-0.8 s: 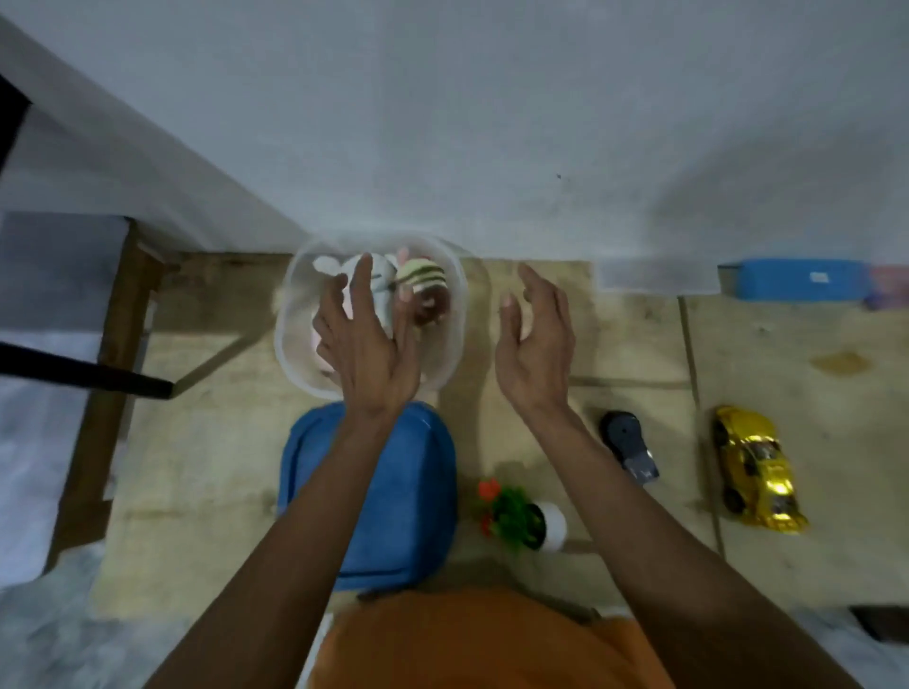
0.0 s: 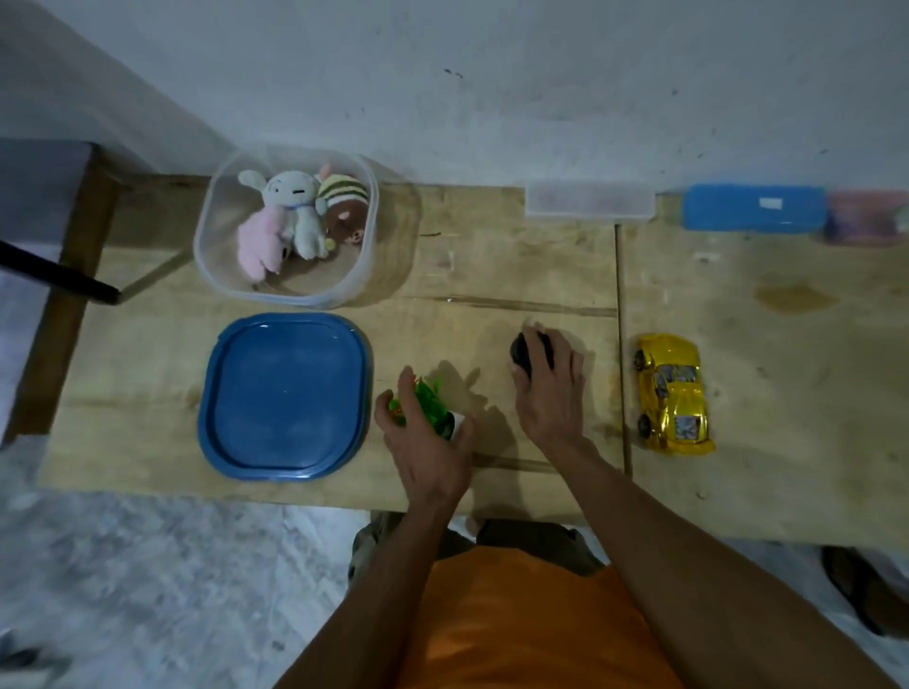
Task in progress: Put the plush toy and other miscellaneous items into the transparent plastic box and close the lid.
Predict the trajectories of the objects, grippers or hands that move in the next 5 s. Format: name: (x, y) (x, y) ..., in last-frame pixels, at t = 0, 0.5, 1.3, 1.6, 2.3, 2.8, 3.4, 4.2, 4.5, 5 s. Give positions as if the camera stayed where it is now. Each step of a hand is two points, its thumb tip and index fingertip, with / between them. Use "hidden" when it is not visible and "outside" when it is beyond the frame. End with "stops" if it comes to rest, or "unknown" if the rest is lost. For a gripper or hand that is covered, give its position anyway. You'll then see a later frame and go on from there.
small artificial plant in white pot: (425, 409) (322, 298) (273, 248) (285, 252) (286, 262) (286, 262) (286, 262) hidden hidden hidden
small dark toy car: (534, 355) (459, 270) (310, 243) (314, 240) (327, 255) (327, 255) (327, 255) hidden hidden hidden
blue plastic lid: (284, 395) (284, 395) (284, 395) (284, 395) (284, 395) (280, 400) (247, 428) (278, 229) (282, 217) (288, 234)
left hand: (478, 413)/(412, 367) (370, 309)/(287, 255) (290, 265)/(264, 204) (285, 239)/(275, 200) (214, 290)/(201, 267) (233, 415)/(208, 394) (188, 424)/(159, 403) (237, 231)/(195, 209) (259, 232)/(209, 196) (263, 235)/(219, 199)
right hand: (520, 365)/(529, 329) (446, 271)/(470, 233) (306, 221)/(321, 220) (325, 209)/(333, 201) (324, 291)/(340, 258) (334, 411)/(359, 377) (308, 428)/(347, 404) (328, 232)/(369, 207) (325, 218)/(373, 187) (308, 241)/(354, 203)

